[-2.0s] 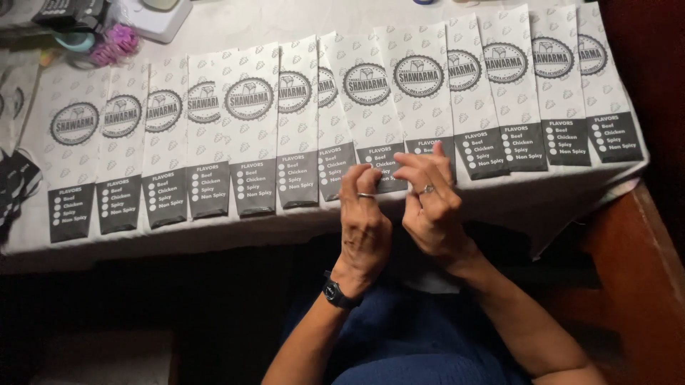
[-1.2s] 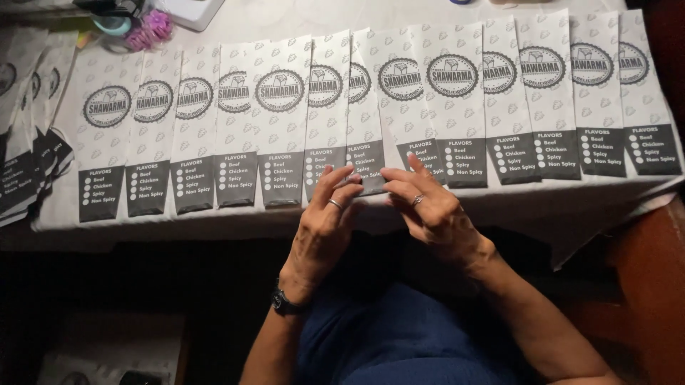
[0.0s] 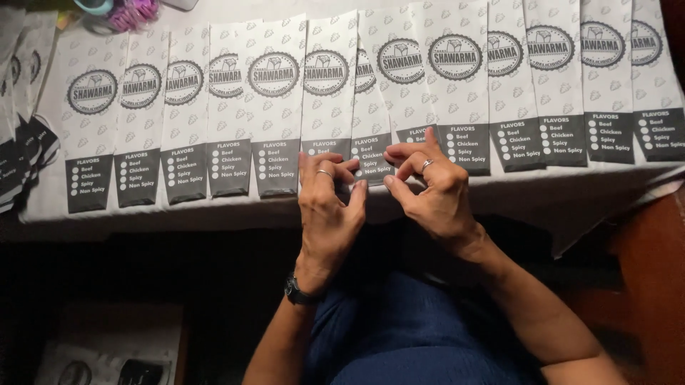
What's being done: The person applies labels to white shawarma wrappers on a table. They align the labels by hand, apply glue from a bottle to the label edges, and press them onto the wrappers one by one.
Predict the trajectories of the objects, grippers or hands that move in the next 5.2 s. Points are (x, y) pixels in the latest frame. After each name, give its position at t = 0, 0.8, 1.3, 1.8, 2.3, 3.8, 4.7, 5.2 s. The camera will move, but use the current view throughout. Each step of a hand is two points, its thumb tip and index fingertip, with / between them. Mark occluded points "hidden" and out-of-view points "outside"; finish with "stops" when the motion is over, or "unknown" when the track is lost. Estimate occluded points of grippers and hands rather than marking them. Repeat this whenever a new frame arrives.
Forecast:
white shawarma wrapper: (326, 97) (326, 97) (326, 97) (326, 97) (321, 97) (323, 97) (322, 95) (393, 82)
left hand: (366, 180)/(353, 184) (356, 175)/(352, 164) (375, 173)/(360, 161) (325, 194)/(310, 174) (318, 190)/(315, 180) (333, 179)/(306, 170) (306, 189)/(310, 182) (318, 187)/(290, 157)
right hand: (384, 173)/(400, 181) (388, 169)/(387, 164) (387, 170)/(378, 163) (395, 165)/(379, 154) (339, 192)/(337, 183) (343, 175)/(343, 172) (343, 178)/(327, 156) (412, 162)/(408, 123)

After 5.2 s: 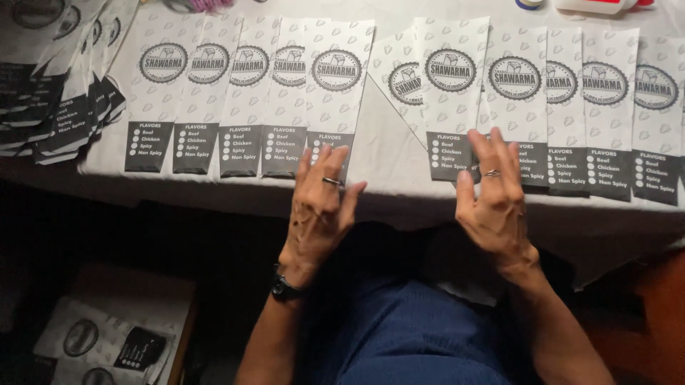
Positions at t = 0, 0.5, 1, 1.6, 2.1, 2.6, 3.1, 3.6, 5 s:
white shawarma wrapper: (287, 88) (287, 88) (287, 88) (287, 88) (287, 88) (287, 88) (287, 88) (287, 88) (300, 97)
white shawarma wrapper: (334, 92) (335, 91) (363, 96) stops
left hand: (366, 182)/(347, 148) (333, 196)/(322, 156) (356, 193)/(355, 163) (352, 187)/(355, 187) (355, 177)/(343, 182) (356, 171)/(349, 160) (349, 173)/(342, 161) (278, 182)/(268, 160) (274, 172)/(266, 159)
right hand: (461, 170)/(465, 133) (347, 195)/(341, 165) (370, 193)/(371, 167) (379, 186)/(382, 186) (377, 180)/(390, 184) (380, 179)/(379, 163) (370, 176)/(380, 162) (308, 187)/(300, 164) (315, 179)/(313, 163)

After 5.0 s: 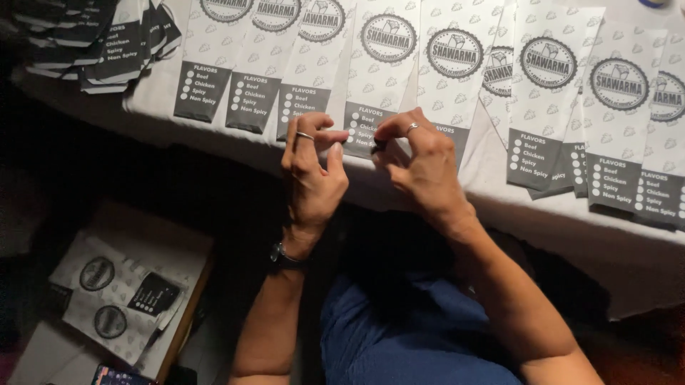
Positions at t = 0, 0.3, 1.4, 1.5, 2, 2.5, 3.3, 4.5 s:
white shawarma wrapper: (265, 45) (265, 45) (265, 45) (265, 45) (265, 45) (265, 45) (265, 45) (341, 50)
white shawarma wrapper: (316, 51) (316, 51) (381, 58) (394, 58) (398, 64) (397, 66) (397, 66) (429, 68)
white shawarma wrapper: (383, 64) (384, 62) (440, 60) (452, 73) stops
white shawarma wrapper: (449, 78) (449, 78) (494, 84) (515, 87) (536, 93) stops
left hand: (335, 143)/(333, 128) (353, 143)/(332, 119) (408, 153)/(395, 120) (426, 163)/(410, 124) (373, 171)/(375, 146) (368, 162)/(368, 161) (367, 146)/(366, 133) (391, 131)/(364, 93)
right hand: (374, 158)/(378, 140) (374, 159)/(377, 141) (437, 164)/(438, 136) (451, 165)/(456, 137) (389, 169)/(391, 155) (393, 163)/(398, 164) (395, 160)/(400, 144) (443, 167)/(424, 127)

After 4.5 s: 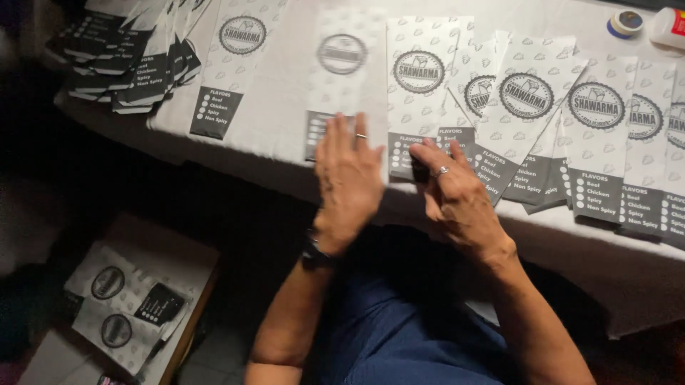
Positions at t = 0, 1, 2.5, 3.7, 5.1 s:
white shawarma wrapper: (233, 56) (233, 56) (233, 56) (327, 74) (322, 87)
white shawarma wrapper: (338, 77) (365, 86) (362, 87) (386, 94) (386, 94)
white shawarma wrapper: (416, 92) (431, 98) stops
left hand: (383, 148)/(358, 114) (336, 171)/(336, 167) (281, 136)/(283, 122) (305, 164)/(299, 138) (297, 147)/(283, 134)
right hand: (431, 181)/(412, 144) (357, 172)/(357, 172) (357, 171)/(351, 156) (324, 168)/(318, 153) (324, 160)/(325, 152)

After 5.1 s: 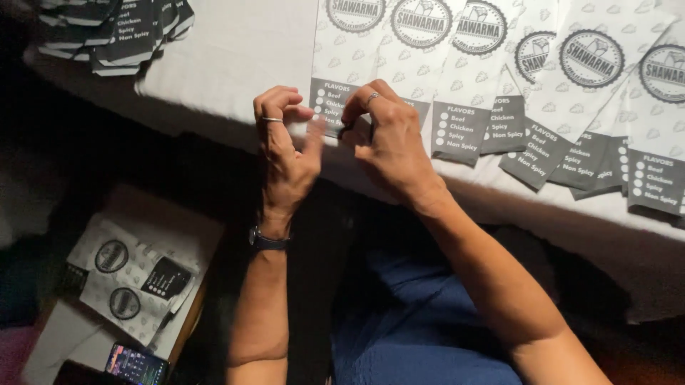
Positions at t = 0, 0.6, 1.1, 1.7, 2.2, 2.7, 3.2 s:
white shawarma wrapper: (346, 45) (365, 64) (349, 36) stops
left hand: (316, 119)/(300, 103) (313, 140)/(303, 123) (438, 230)/(434, 228) (468, 266)/(490, 259) (490, 277)/(513, 277) (482, 282)/(501, 284) outside/(298, 26)
right hand: (346, 134)/(349, 125) (338, 166)/(343, 137) (518, 281)/(504, 245) (562, 313)/(556, 318) (511, 281)/(511, 284) (537, 313)/(541, 304) outside

